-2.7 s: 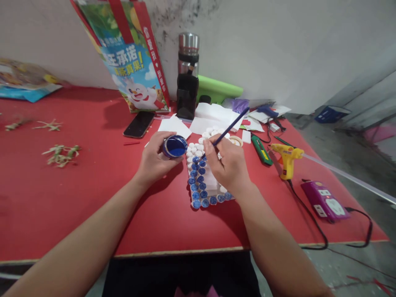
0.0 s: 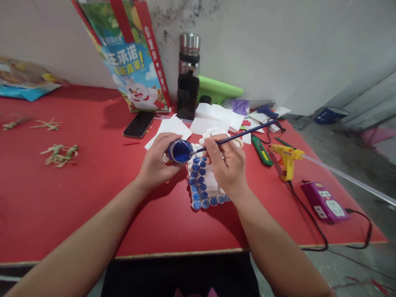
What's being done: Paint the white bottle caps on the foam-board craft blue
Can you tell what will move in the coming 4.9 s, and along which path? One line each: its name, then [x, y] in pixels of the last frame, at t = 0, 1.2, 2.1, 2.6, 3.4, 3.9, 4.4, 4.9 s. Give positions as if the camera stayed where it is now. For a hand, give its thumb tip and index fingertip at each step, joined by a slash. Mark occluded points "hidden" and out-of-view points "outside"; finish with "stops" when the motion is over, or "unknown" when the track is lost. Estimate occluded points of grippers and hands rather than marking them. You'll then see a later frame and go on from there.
long blue paintbrush: [235, 137] [253, 132] [234, 133] [235, 133] [233, 133] [231, 133] [234, 133] [236, 133]
right hand: [206, 140]/[204, 149] [227, 130]/[221, 142] [213, 136]/[212, 152] [213, 136]/[213, 151] [212, 137]/[212, 150] [208, 139]/[210, 152] [211, 135]/[209, 149] [211, 135]/[211, 149]

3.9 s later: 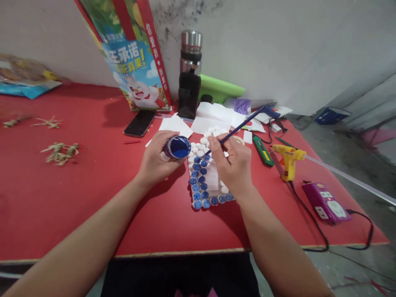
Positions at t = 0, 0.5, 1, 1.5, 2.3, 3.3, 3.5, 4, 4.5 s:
small jar of blue paint: [177, 148] [176, 149] [178, 149] [177, 149] [177, 149] [175, 147] [173, 146] [173, 146] [170, 141]
long blue paintbrush: [233, 132] [235, 132] [238, 132] [239, 130] [235, 134] [247, 137] [244, 134] [228, 143] [277, 132]
left hand: [184, 154]/[181, 137] [183, 155]/[180, 137] [184, 155]/[181, 138] [184, 155]/[181, 138] [184, 156]/[181, 138] [182, 154]/[178, 137] [181, 153]/[175, 135] [180, 153]/[175, 135] [180, 149]/[171, 131]
right hand: [210, 138]/[211, 151] [212, 134]/[211, 149] [213, 134]/[212, 148] [215, 134]/[214, 150] [210, 137]/[208, 149] [214, 135]/[213, 141] [208, 140]/[209, 147] [199, 149]/[200, 153] [237, 133]/[232, 139]

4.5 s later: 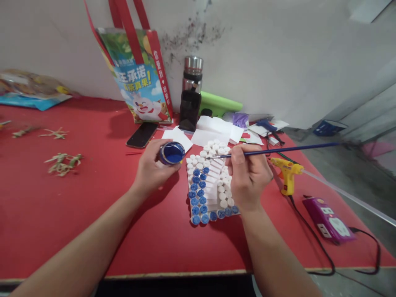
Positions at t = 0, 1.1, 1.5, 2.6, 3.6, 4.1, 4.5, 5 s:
small jar of blue paint: [171, 153] [178, 152] [183, 155] [187, 159] [179, 152] stops
long blue paintbrush: [272, 151] [274, 131] [265, 147] [239, 145] [253, 141] [247, 141] stops
left hand: [181, 161]/[172, 144] [187, 158]/[178, 139] [191, 162]/[186, 143] [191, 165]/[193, 147] [188, 161]/[181, 142] stops
right hand: [236, 150]/[231, 155] [254, 121]/[244, 135] [236, 143]/[227, 149] [211, 152]/[207, 159] [231, 145]/[225, 154] [226, 146]/[221, 156] [227, 145]/[224, 155] [226, 144]/[222, 153]

